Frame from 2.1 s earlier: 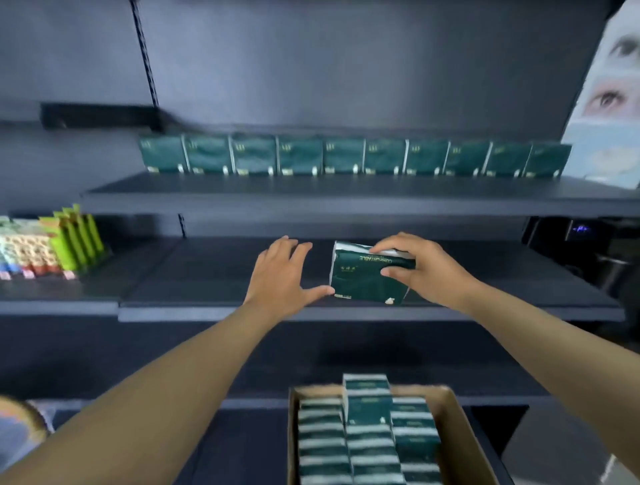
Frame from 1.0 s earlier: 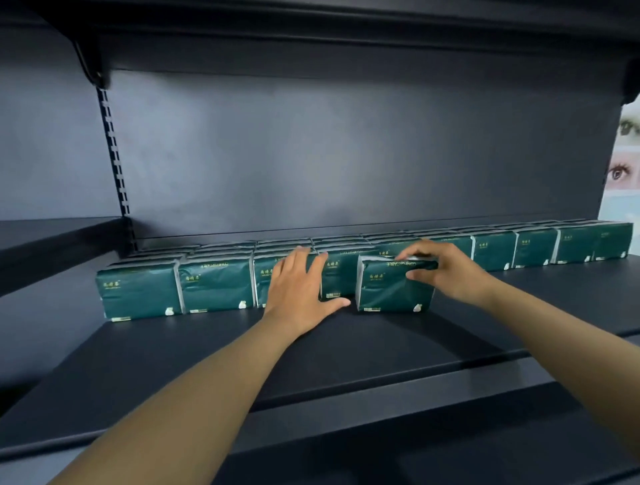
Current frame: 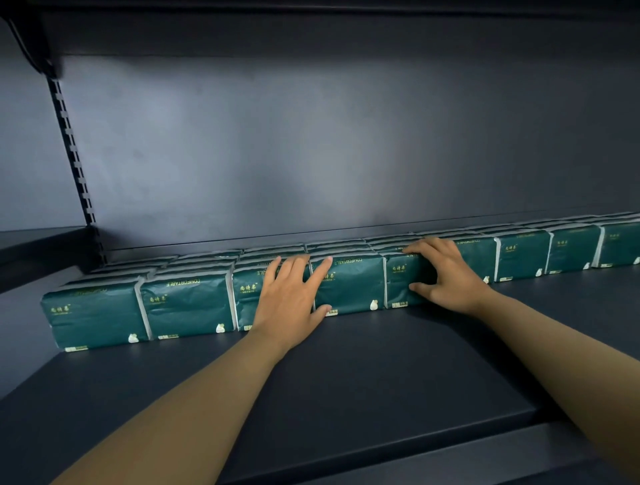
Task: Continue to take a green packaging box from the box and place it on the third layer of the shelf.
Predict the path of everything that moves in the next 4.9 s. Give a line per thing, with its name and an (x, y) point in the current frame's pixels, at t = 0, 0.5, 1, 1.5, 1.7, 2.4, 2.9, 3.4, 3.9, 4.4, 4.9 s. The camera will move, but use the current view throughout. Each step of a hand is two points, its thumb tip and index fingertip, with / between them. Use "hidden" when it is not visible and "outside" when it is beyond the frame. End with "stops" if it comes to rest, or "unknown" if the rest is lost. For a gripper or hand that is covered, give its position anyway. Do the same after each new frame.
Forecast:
green tissue pack: hidden hidden hidden hidden outside outside outside outside outside outside (534, 271)
left hand: (325, 309)/(321, 260) (328, 307)/(319, 251) outside/(411, 467) outside outside outside outside outside outside outside (509, 299)/(470, 234)
right hand: (410, 286)/(403, 251) (431, 281)/(433, 232) outside outside outside outside outside outside outside outside (542, 244)/(528, 242)

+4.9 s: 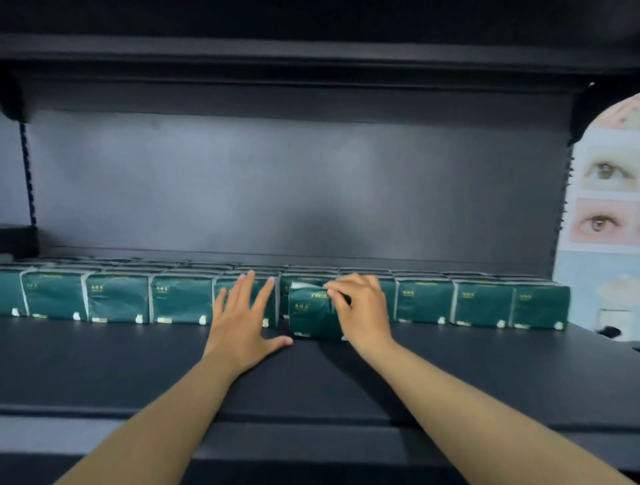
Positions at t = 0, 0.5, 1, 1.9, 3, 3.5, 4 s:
green tissue pack: (320, 311) (305, 305) stops
left hand: (294, 333)/(269, 270) (289, 316)/(262, 265) (282, 326)/(257, 270) outside outside outside outside
right hand: (331, 288)/(322, 284) (299, 303)/(302, 273) (300, 314)/(316, 276) outside outside outside outside

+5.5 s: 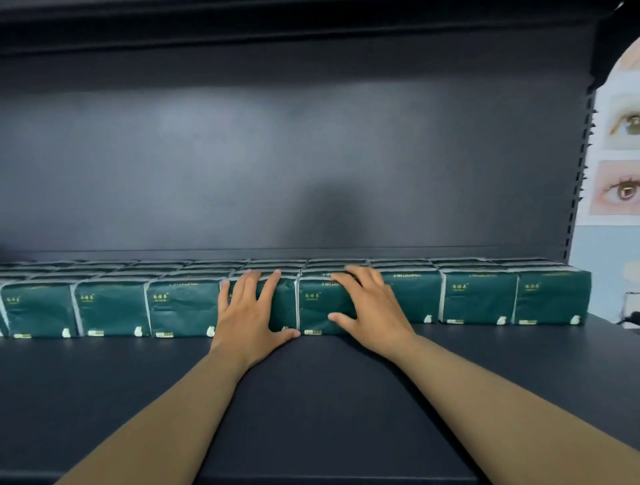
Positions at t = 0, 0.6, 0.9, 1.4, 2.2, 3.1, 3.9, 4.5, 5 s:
green tissue pack: hidden hidden hidden hidden outside outside hidden hidden (477, 316)
left hand: (302, 325)/(274, 262) (290, 339)/(251, 268) outside/(79, 374) outside outside outside unknown
right hand: (329, 310)/(331, 271) (303, 343)/(329, 276) outside/(212, 396) outside outside outside unknown

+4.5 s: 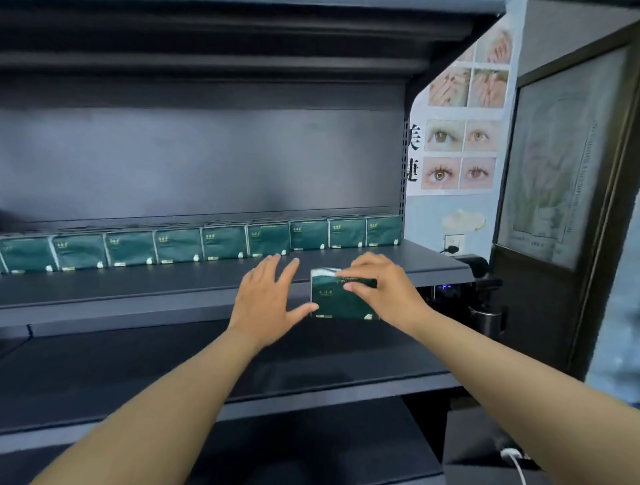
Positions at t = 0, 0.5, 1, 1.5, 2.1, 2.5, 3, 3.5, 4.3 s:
green tissue pack: (344, 294) (329, 232) (309, 240) stops
green tissue pack: outside outside outside outside outside outside outside outside (203, 473)
left hand: (317, 299)/(294, 254) (300, 227)/(283, 212) (285, 222)/(273, 226) (284, 225)/(272, 224) (162, 349)/(155, 323) outside outside outside (185, 484)/(173, 406)
right hand: (345, 283)/(335, 272) (329, 222)/(325, 216) (304, 232)/(303, 219) (304, 230)/(308, 211) (226, 333)/(236, 306) outside outside outside (231, 472)/(212, 453)

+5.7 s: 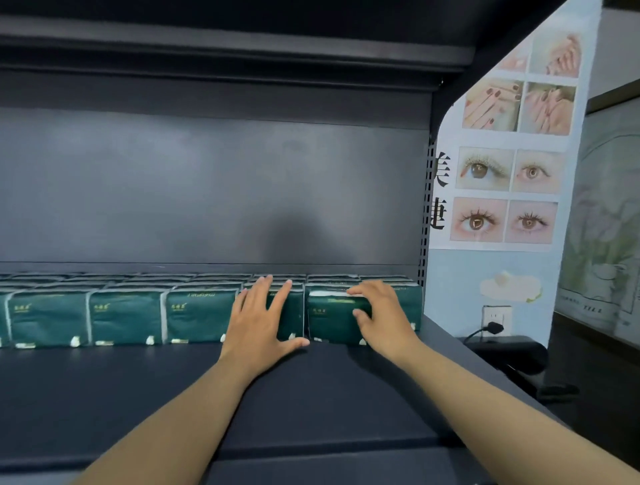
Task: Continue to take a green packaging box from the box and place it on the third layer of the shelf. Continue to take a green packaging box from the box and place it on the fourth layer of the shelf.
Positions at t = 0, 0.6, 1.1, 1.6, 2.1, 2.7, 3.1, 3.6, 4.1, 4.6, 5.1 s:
left hand: (308, 339)/(283, 288) (310, 321)/(282, 286) (301, 322)/(274, 283) (173, 473)/(130, 406) unknown
right hand: (347, 314)/(344, 291) (320, 322)/(325, 280) (325, 330)/(333, 280) (306, 440)/(319, 339) outside outside unknown

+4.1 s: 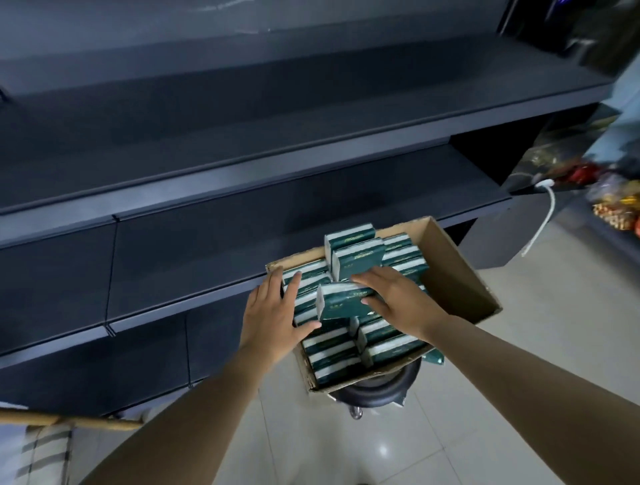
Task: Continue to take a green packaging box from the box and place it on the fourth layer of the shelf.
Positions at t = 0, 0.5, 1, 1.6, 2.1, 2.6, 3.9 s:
green tissue pack: (347, 300) (475, 249) outside outside outside outside outside
left hand: (320, 320)/(296, 270) (425, 266)/(388, 195) (561, 143)/(519, 55) outside outside outside (450, 72)/outside
right hand: (364, 296)/(351, 274) (488, 236)/(473, 211) outside outside outside outside (536, 17)/outside

